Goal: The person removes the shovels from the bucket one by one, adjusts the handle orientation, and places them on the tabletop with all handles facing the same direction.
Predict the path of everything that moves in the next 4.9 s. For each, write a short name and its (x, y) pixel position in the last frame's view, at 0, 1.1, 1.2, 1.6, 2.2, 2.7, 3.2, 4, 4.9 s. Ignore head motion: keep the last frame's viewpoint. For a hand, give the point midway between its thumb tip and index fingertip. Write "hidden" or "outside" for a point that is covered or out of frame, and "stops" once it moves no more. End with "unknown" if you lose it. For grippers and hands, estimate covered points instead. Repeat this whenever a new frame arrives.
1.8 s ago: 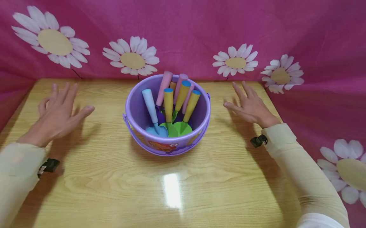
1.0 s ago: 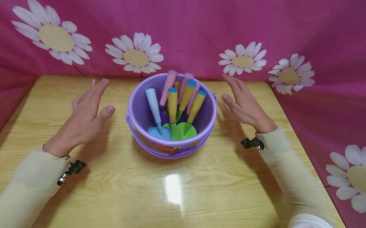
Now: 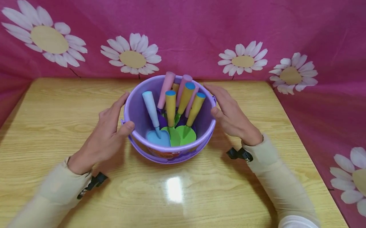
purple plastic bucket: (170, 120) (169, 116) (169, 114) (168, 107) (167, 94) (167, 89) (166, 87) stops
left hand: (137, 106) (137, 100) (137, 98) (137, 91) (138, 77) (138, 71) (139, 68) (143, 65) (137, 72)
right hand: (208, 97) (206, 97) (206, 96) (204, 90) (200, 78) (199, 73) stops

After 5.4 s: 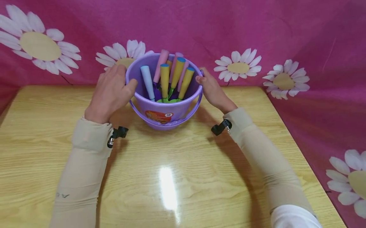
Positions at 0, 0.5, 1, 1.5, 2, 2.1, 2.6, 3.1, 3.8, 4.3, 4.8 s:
narrow green shovel with yellow handle: (173, 86) (173, 86) (173, 86) (173, 86) (173, 86) (173, 86) (173, 90) (172, 90) (174, 86) (177, 79) (184, 70)
right hand: (198, 78) (197, 69) (183, 69) (180, 71) (177, 77) (175, 78) (174, 84) (175, 86) (177, 84) (180, 79) (189, 70)

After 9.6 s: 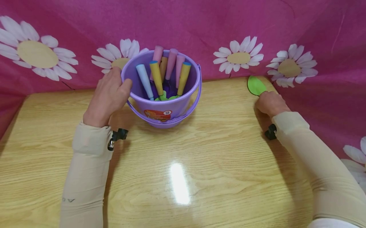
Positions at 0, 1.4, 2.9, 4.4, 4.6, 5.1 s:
narrow green shovel with yellow handle: (265, 97) hidden hidden (248, 84) stops
right hand: (262, 105) (243, 76) (181, 59) (170, 77) (171, 78) (175, 81)

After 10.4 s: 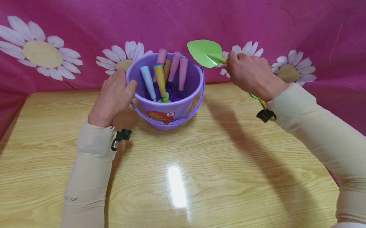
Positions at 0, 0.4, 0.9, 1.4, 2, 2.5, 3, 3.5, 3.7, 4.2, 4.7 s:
wide green shovel with yellow handle: (224, 61) (230, 72) (237, 85) (243, 97) (248, 100) stops
right hand: (229, 68) (234, 79) (239, 91) (244, 100) (247, 103) (246, 103) (246, 105) (246, 107) (247, 107) (250, 100) (244, 84)

